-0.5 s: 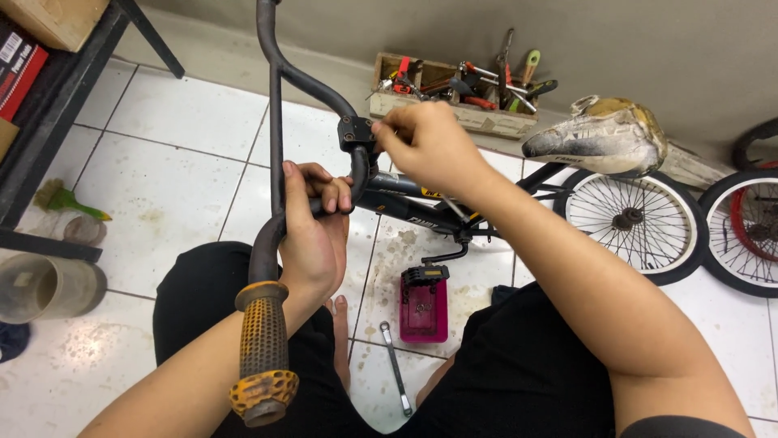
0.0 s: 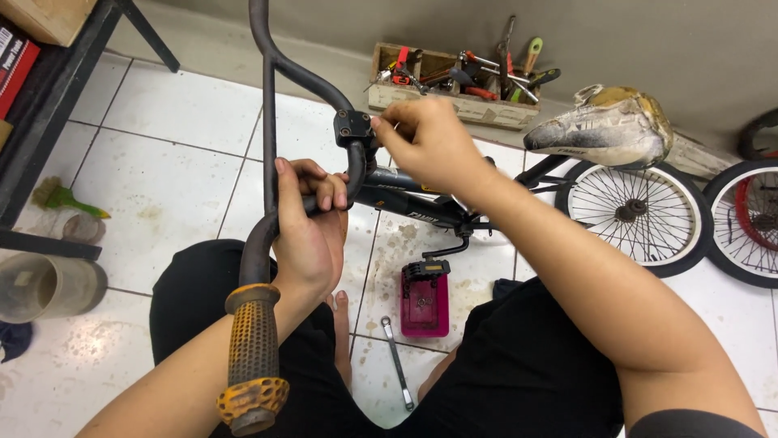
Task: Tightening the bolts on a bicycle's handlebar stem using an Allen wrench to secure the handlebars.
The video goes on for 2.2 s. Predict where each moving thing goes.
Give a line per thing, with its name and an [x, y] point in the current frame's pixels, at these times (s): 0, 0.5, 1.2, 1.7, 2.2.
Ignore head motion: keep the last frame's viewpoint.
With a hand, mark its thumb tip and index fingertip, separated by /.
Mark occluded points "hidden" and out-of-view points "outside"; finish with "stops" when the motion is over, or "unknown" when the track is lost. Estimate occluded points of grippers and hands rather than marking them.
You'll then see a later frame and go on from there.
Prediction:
metal Allen wrench: [394, 127] [387, 145] [377, 129] [387, 125] [378, 128]
left hand: [276, 161]/[318, 177] [252, 149]/[293, 174] [274, 155]/[311, 171] [277, 158]/[317, 171] [283, 160]/[319, 174]
right hand: [381, 126]/[378, 144] [393, 136]/[410, 143] [385, 124]/[386, 140] [376, 120]/[379, 133] [365, 122]/[369, 136]

